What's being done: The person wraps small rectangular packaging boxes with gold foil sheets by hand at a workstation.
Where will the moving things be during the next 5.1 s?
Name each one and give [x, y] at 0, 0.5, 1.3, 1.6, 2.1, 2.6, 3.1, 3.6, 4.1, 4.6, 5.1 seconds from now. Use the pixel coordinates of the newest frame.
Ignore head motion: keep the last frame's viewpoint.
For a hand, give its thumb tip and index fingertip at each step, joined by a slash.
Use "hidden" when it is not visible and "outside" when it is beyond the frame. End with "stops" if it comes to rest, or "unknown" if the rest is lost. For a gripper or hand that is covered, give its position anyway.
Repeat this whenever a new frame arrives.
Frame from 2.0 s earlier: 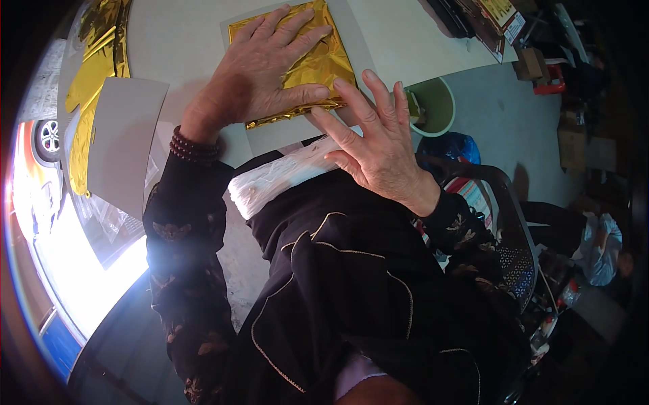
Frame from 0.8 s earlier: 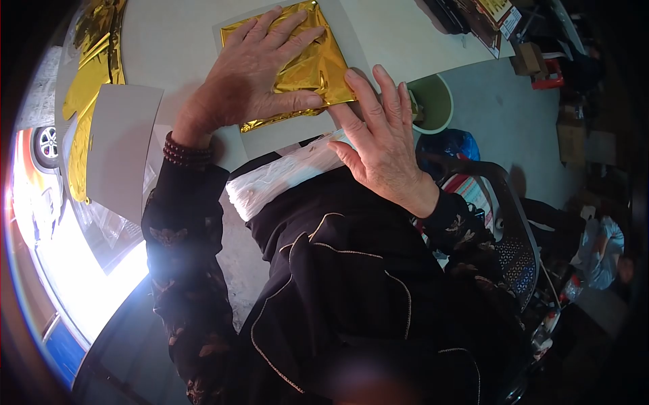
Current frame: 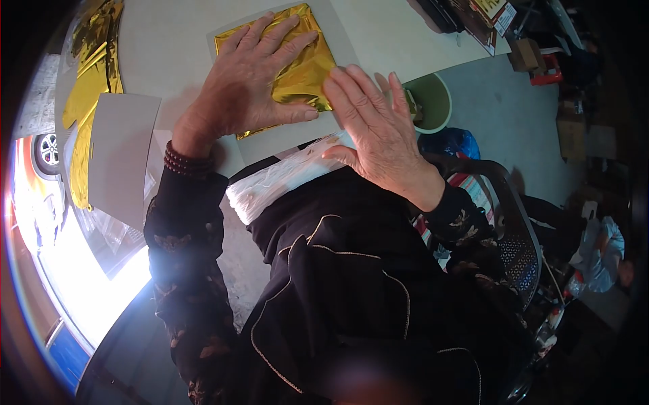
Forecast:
left hand: [305, 109]/[314, 31] [307, 109]/[308, 29] [288, 94]/[280, 30] [284, 100]/[276, 38] [283, 93]/[281, 38] [291, 104]/[292, 37] [294, 112]/[291, 37] stops
right hand: [326, 154]/[330, 86] [300, 156]/[292, 72] [298, 158]/[296, 70] [300, 171]/[291, 99] [297, 184]/[284, 131] [296, 170]/[299, 123] [339, 163]/[326, 123] [333, 154]/[328, 109] [348, 141]/[351, 101] [322, 157]/[315, 89] [332, 148]/[332, 88]

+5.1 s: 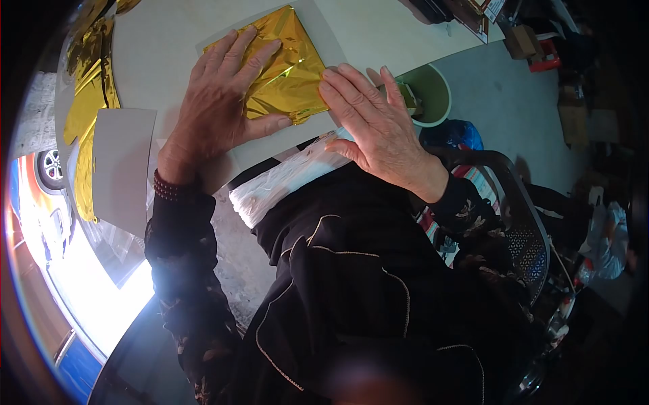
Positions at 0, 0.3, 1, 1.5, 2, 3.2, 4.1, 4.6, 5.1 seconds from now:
left hand: [285, 117]/[276, 42] [287, 117]/[275, 42] [288, 111]/[278, 43] [281, 120]/[253, 34] [281, 123]/[219, 37] [204, 42]/[195, 44] [257, 134]/[250, 101] [268, 131]/[264, 109] [265, 134]/[266, 112]
right hand: [327, 148]/[322, 88] [324, 171]/[310, 132] [306, 170]/[295, 112] [238, 122]/[248, 25] [254, 92]/[279, 11] [254, 87]/[276, 12] [259, 80]/[269, 18] [260, 78]/[273, 15] unknown

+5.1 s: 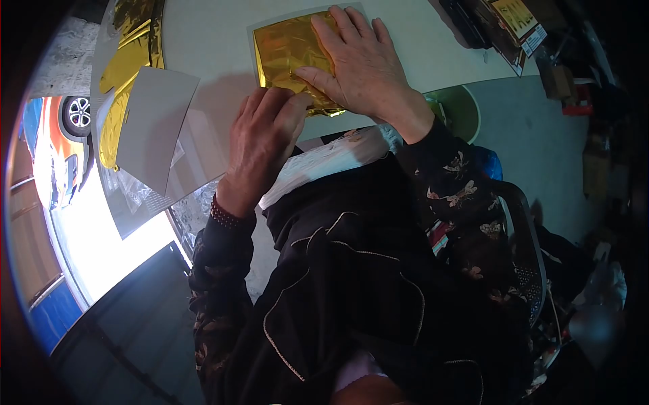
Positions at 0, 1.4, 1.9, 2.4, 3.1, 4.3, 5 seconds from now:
left hand: [298, 120]/[303, 100] [322, 117]/[321, 98] [316, 117]/[324, 98] [304, 125]/[308, 109] [295, 124]/[304, 104] [281, 103]/[285, 59] [303, 92]/[292, 43]

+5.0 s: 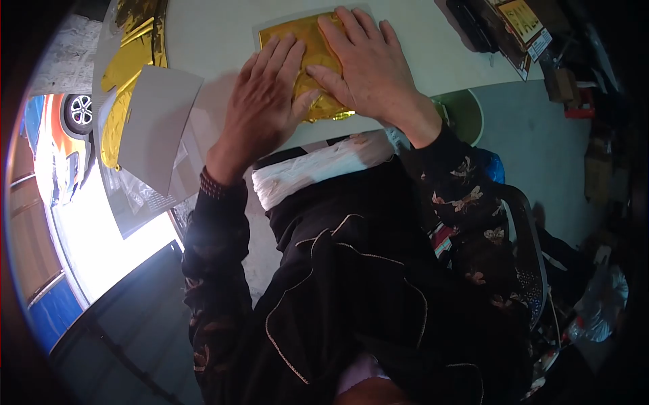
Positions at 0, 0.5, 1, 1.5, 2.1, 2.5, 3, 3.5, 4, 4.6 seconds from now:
left hand: [309, 93]/[299, 43] [301, 54]/[289, 12] [275, 61]/[265, 23] [323, 67]/[322, 25] [330, 74]/[333, 32] [330, 72]/[333, 32] unknown
right hand: [314, 70]/[330, 20] [304, 74]/[324, 18] [313, 86]/[334, 18] [314, 83]/[333, 20] [351, 64]/[367, 15] [373, 117]/[373, 93] [356, 117]/[354, 102] [357, 117]/[351, 108] [366, 125]/[354, 117] [369, 154]/[353, 134]

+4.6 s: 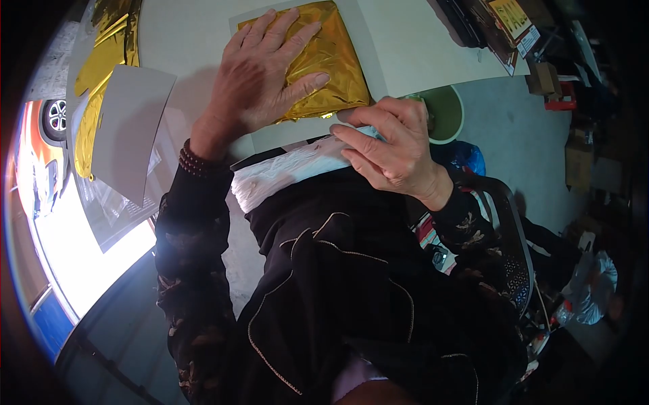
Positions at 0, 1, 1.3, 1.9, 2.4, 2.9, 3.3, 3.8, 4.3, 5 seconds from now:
right hand: [354, 153]/[338, 133] [312, 174]/[303, 127] [307, 171]/[290, 126] [307, 176]/[291, 122] [310, 173]/[301, 119] [316, 170]/[313, 116] [336, 159]/[336, 111] [350, 159]/[356, 102] [338, 141]/[347, 66] [298, 65]/[299, 15]

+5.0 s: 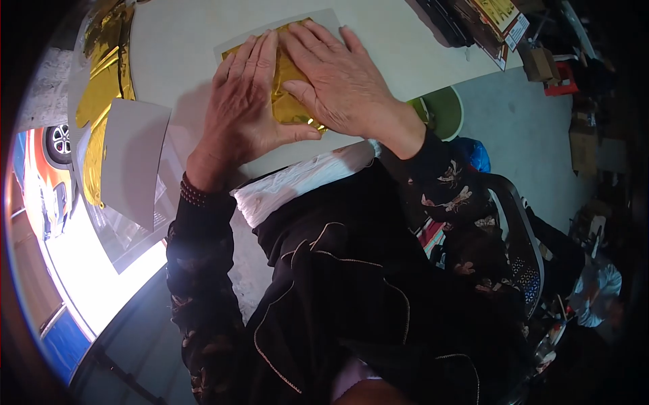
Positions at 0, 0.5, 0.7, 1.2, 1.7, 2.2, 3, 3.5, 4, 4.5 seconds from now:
left hand: [313, 127]/[276, 37] [267, 100]/[236, 51] [243, 98]/[213, 61] [303, 111]/[268, 51] [309, 118]/[267, 52] [285, 109]/[272, 57] [316, 105]/[290, 43] [317, 120]/[298, 52] [304, 107]/[294, 52] [301, 103]/[294, 51]
right hand: [283, 90]/[278, 39] [286, 92]/[290, 36] [285, 95]/[291, 37] [292, 91]/[299, 34] [292, 73]/[310, 11] [282, 80]/[300, 17] [296, 71]/[300, 21] [305, 72]/[303, 20] [336, 177]/[329, 148] [328, 176]/[320, 140]

